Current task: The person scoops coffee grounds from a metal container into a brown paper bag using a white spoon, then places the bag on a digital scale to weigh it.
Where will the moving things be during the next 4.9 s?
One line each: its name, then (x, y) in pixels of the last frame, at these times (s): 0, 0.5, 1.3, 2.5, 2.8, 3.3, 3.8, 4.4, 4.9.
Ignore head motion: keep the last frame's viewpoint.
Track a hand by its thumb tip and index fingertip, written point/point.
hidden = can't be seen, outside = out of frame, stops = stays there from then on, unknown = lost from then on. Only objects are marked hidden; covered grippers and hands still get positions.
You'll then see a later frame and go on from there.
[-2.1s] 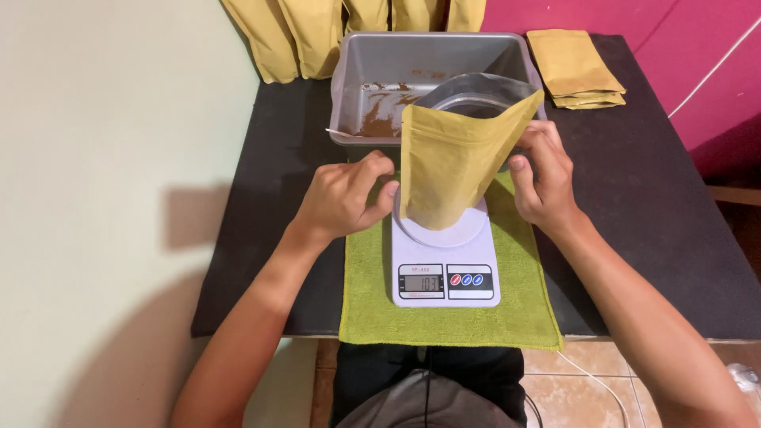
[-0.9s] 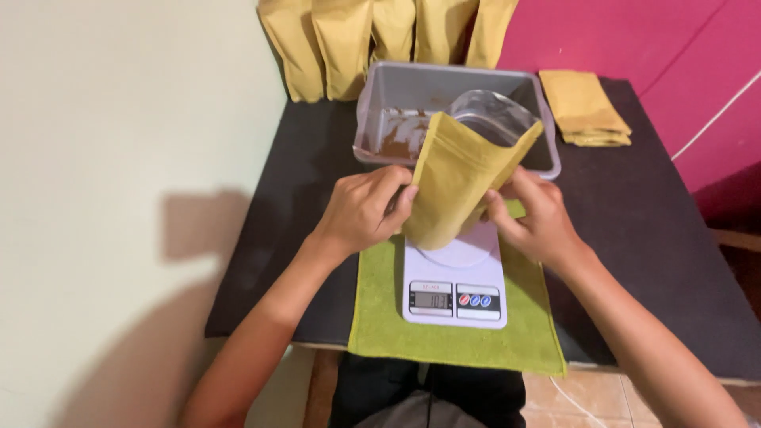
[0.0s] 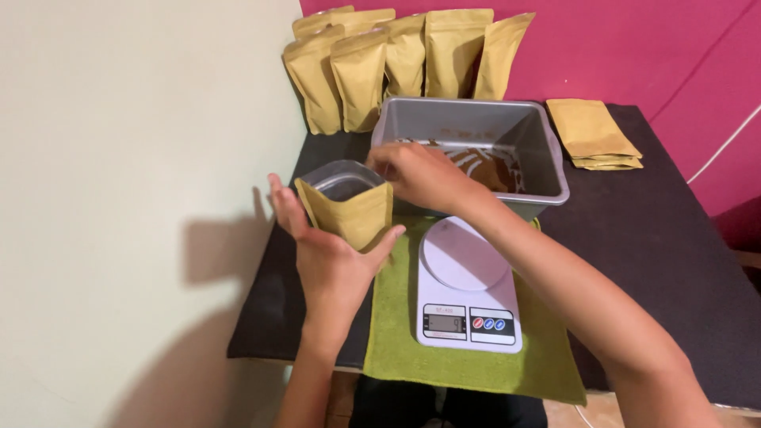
open brown paper pouch: (348, 214) (338, 187) (389, 189) (394, 193) (393, 192) (384, 188) (386, 190) (391, 189) (392, 192)
white plastic spoon: (430, 179) (451, 179) (437, 163) (464, 116) (483, 131) (507, 148) (453, 174) (476, 113) (413, 146)
left hand: (402, 228)/(285, 194) (349, 192)/(285, 126) (411, 206)/(362, 136) (409, 206)/(372, 146) (409, 205)/(368, 145) (400, 199)/(351, 145) (403, 202)/(352, 145) (405, 203)/(359, 150) (408, 205)/(360, 148)
right hand: (388, 182)/(378, 183) (460, 168)/(450, 172) (457, 159)/(439, 142) (514, 102)/(486, 100) (433, 151)/(417, 149) (541, 113)/(545, 129) (466, 160)/(464, 162) (534, 92)/(511, 101) (453, 127)/(446, 130)

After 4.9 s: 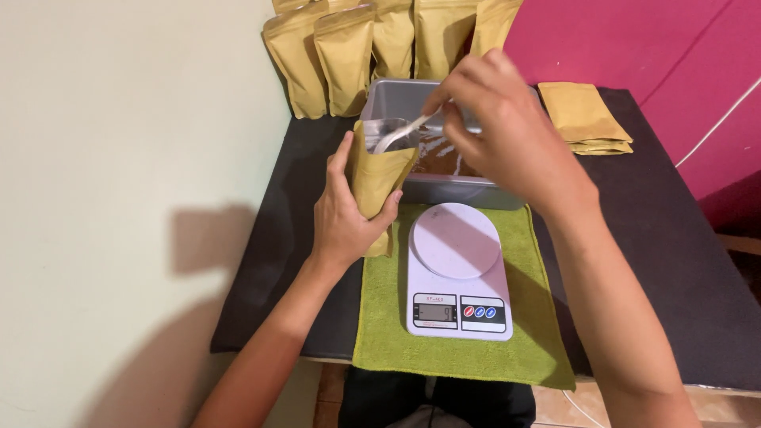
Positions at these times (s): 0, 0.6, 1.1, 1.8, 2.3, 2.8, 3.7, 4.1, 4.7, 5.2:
open brown paper pouch: (380, 181) (366, 177) (378, 178) (384, 170) (370, 171) (353, 170) (355, 179) (376, 188) (491, 165) (478, 184)
white plastic spoon: (402, 132) (459, 155) (430, 156) (441, 114) (455, 99) hidden hidden hidden (369, 160) (369, 160)
left hand: (398, 194)/(346, 135) (387, 193)/(325, 139) (394, 193)/(347, 132) (396, 190)/(357, 129) (381, 185)/(336, 130) (369, 181)/(308, 128) (372, 192)/(308, 144) (393, 202)/(331, 148) (500, 198)/(444, 116) (407, 190)/(413, 177)
right hand: (444, 112)/(436, 115) (481, 133)/(480, 135) (445, 150)/(434, 145) (494, 98)/(467, 100) (506, 90)/(488, 83) (390, 174)/(389, 168) (371, 173)/(384, 166) (440, 179)/(434, 167) (502, 222)/(514, 157) (531, 198)/(530, 187)

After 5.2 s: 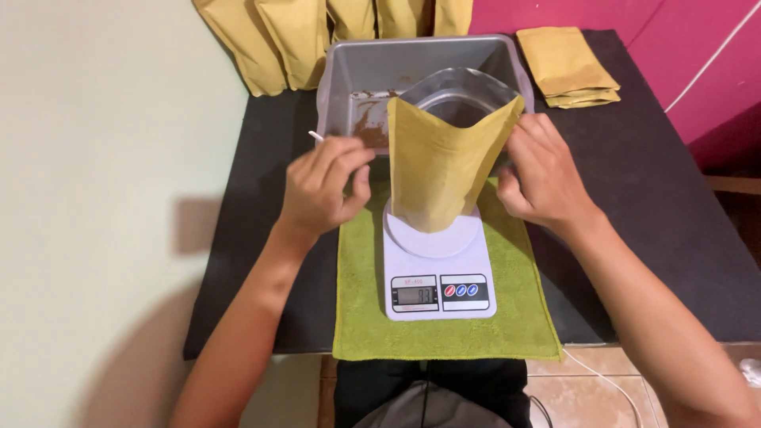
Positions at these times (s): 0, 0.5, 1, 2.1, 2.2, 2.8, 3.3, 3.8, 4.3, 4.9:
left hand: (367, 171)/(372, 155) (384, 166)/(377, 161) (382, 166)/(386, 159) (381, 161)/(386, 159) (382, 162)/(385, 159) (385, 163)/(383, 156) (385, 165)/(379, 156) (380, 164)/(384, 147) (360, 167)/(381, 155) (391, 180)/(391, 170)
right hand: (504, 166)/(503, 153) (487, 165)/(483, 162) (480, 169)/(479, 157) (513, 130)/(517, 122) (505, 130)/(509, 126) (504, 133)/(507, 130) (490, 141)/(492, 133) (482, 144)/(491, 146) (537, 168)/(529, 128) (481, 177)/(485, 166)

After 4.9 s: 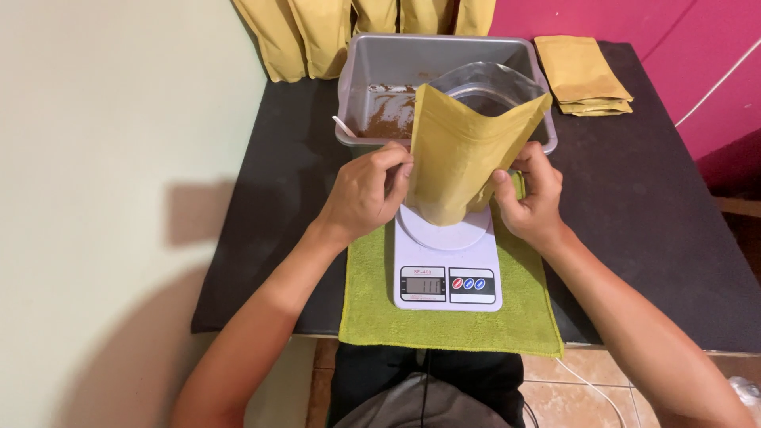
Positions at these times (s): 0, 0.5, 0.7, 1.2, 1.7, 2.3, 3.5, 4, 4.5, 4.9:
open brown paper pouch: (465, 149) (379, 161) (357, 194) (327, 177) (340, 176) (349, 179) (354, 174) stops
white plastic spoon: (344, 126) hidden hidden hidden hidden (432, 121) (404, 86) (437, 61) (415, 127) (428, 98)
left hand: (412, 168)/(412, 158) (325, 167)/(334, 153) (317, 202)/(327, 183) (363, 219)/(290, 167) (375, 231)/(294, 173) (364, 234)/(305, 178) (374, 231)/(309, 178) stops
right hand: (498, 172)/(502, 162) (405, 192)/(408, 184) (389, 207)/(400, 214) (392, 123)/(383, 95) (378, 119)/(382, 104) (458, 90)/(458, 101) (456, 63)/(432, 68) (489, 34)/(473, 39) (444, 119)/(408, 132) (467, 74)/(437, 81)

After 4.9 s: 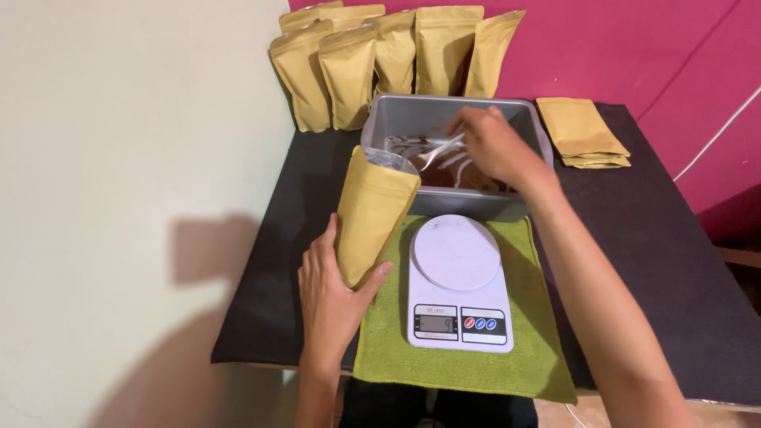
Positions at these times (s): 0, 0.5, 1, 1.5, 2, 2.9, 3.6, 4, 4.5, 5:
open brown paper pouch: (375, 214) (375, 213) (376, 212) (376, 212) (377, 211) (369, 210) (345, 218) (452, 215) (489, 194) (487, 205)
white plastic spoon: (441, 150) (447, 133) (447, 129) (413, 154) (445, 122) hidden (381, 172) stops
left hand: (390, 265)/(334, 216) (389, 264)/(333, 216) (389, 265)/(332, 217) (389, 265)/(332, 216) (388, 264)/(331, 216) (383, 265)/(315, 217) (369, 259)/(297, 219) (458, 257)/(397, 187) (511, 247)/(440, 167) (433, 226)/(433, 216)
right hand: (476, 131)/(449, 136) (474, 125)/(459, 125) (484, 118)/(467, 117) (419, 158)/(415, 152) (489, 108)/(478, 112) (376, 190)/(379, 178) (426, 231)/(411, 205) (479, 215)/(442, 185) (530, 185)/(501, 160) (505, 261)/(509, 209)

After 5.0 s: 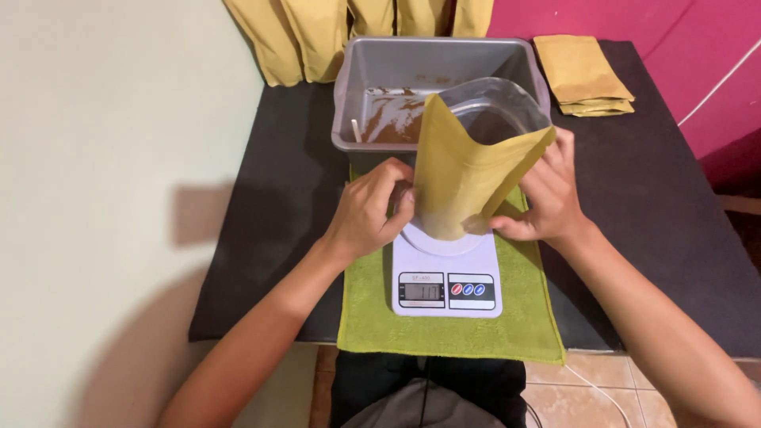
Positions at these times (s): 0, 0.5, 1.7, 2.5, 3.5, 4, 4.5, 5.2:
left hand: (415, 191)/(414, 179) (409, 189)/(404, 185) (407, 174)/(416, 161) (397, 169)/(416, 146) (396, 169)/(413, 151) stops
right hand: (494, 226)/(499, 167) (529, 187)/(515, 166) (510, 157)/(504, 155) (506, 159)/(502, 159) stops

